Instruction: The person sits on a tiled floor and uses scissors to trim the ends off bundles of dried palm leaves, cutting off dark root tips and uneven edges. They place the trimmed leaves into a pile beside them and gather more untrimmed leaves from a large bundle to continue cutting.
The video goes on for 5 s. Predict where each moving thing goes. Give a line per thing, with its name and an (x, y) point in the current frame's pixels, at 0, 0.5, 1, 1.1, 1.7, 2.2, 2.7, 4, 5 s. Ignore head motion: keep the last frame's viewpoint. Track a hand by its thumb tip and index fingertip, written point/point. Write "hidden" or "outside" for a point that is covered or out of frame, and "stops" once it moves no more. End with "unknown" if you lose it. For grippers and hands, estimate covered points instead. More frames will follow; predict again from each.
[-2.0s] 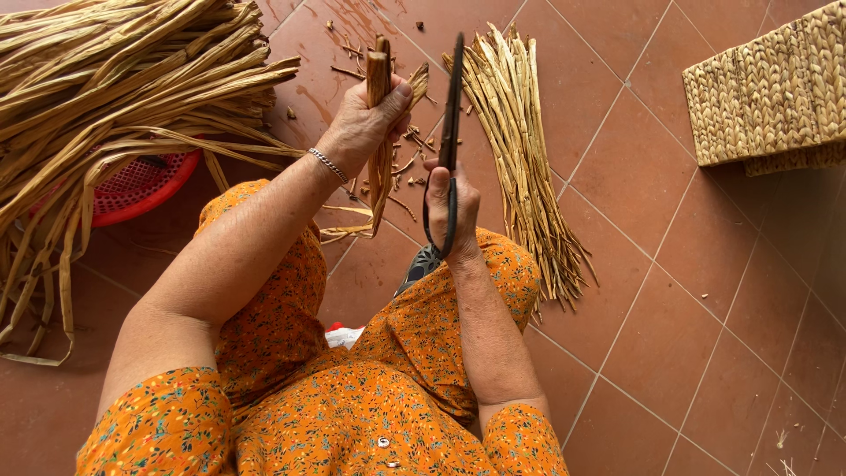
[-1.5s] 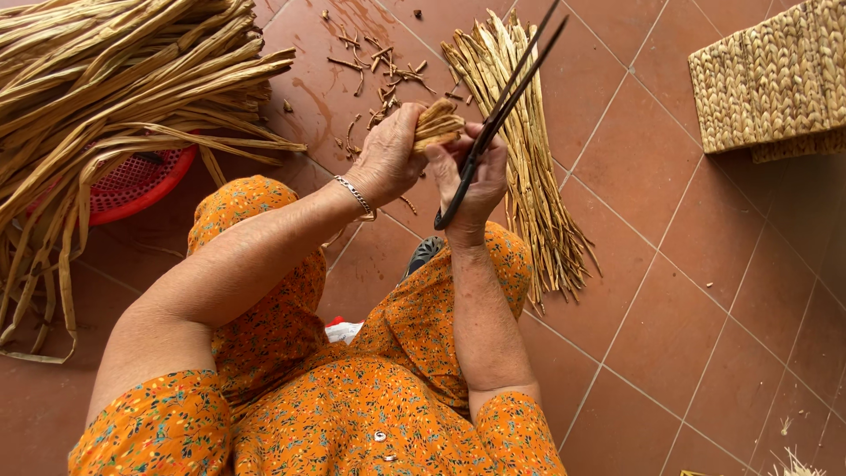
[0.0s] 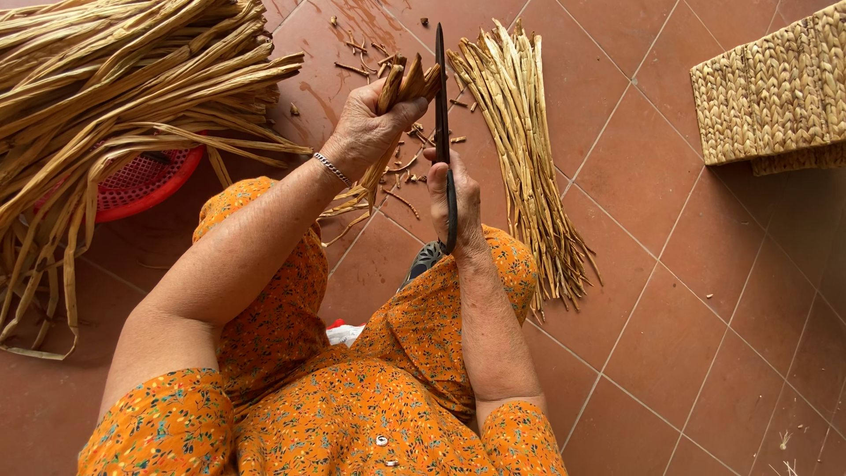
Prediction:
large black-handled scissors: (443, 139) (466, 126) (464, 124) (469, 132) (572, 159) (501, 226) (440, 273) (484, 184) (462, 207)
small bunch of dried leaves: (381, 143) (392, 152) (406, 165) (410, 166) (416, 160) (391, 135) (359, 94) (333, 154) (341, 153)
left hand: (422, 102)/(428, 92) (432, 122)/(431, 103) (415, 179)/(453, 110) (425, 177)/(461, 109) (428, 157)/(449, 190) (367, 41)/(382, 67) outside (421, 103)/(432, 87) (417, 142)/(426, 124)
right hand: (441, 165)/(428, 154) (433, 152)/(449, 134) (431, 152)/(458, 125) (436, 152)/(461, 126) (518, 156)/(535, 144) (482, 270)/(479, 239) (440, 299)/(436, 278) (464, 213)/(491, 180) (445, 226)/(466, 204)

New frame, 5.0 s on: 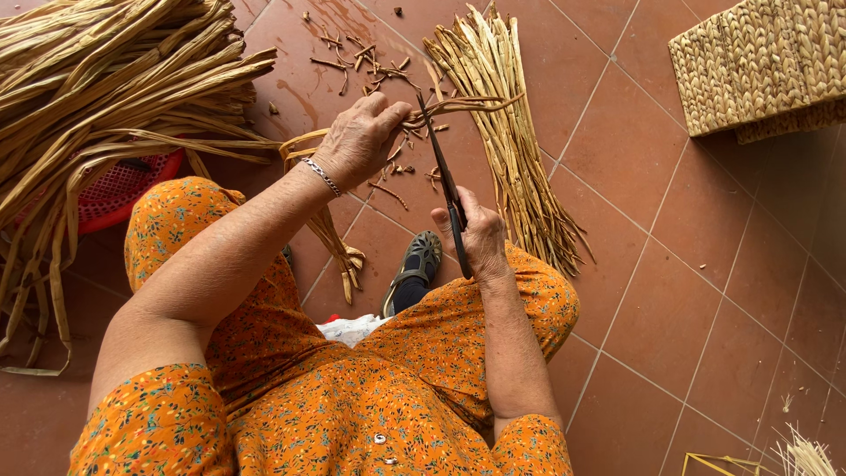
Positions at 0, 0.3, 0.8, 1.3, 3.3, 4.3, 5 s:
large black-handled scissors: (449, 192) (473, 183) (479, 169) (467, 180) (609, 332) (621, 297) (523, 145)
small bunch of dried leaves: (324, 145) (326, 144) (309, 142) (302, 135) (545, 107) hidden hidden
left hand: (399, 130)/(407, 110) (395, 118)/(399, 107) (386, 111)/(386, 97) (369, 90)/(378, 86) (549, 125)/(550, 130) (446, 203)/(450, 191) unknown
right hand: (433, 211)/(453, 189) (458, 200)/(455, 187) (482, 188)/(461, 175) (483, 186)/(441, 186) (627, 363)/(591, 305) (635, 326)/(590, 275) (552, 140)/(499, 150)

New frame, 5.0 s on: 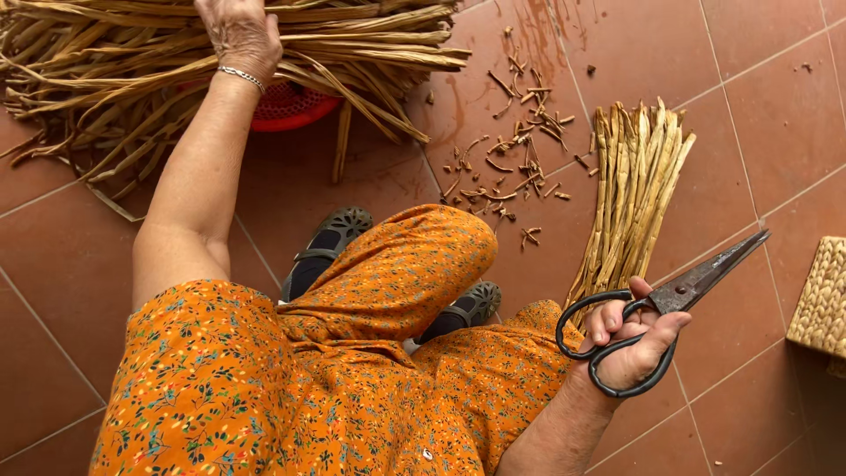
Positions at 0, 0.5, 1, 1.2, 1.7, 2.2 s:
large black-handled scissors: (657, 304) (629, 271) (613, 246) (597, 239) (576, 193) (544, 203)
small bunch of dried leaves: hidden hidden outside outside (414, 167) (528, 192)
right hand: (693, 323)/(627, 289) (660, 280)/(607, 257) (617, 256)/(585, 239) (556, 238)/(564, 229) (559, 188)/(548, 185) (522, 212)/(542, 196)

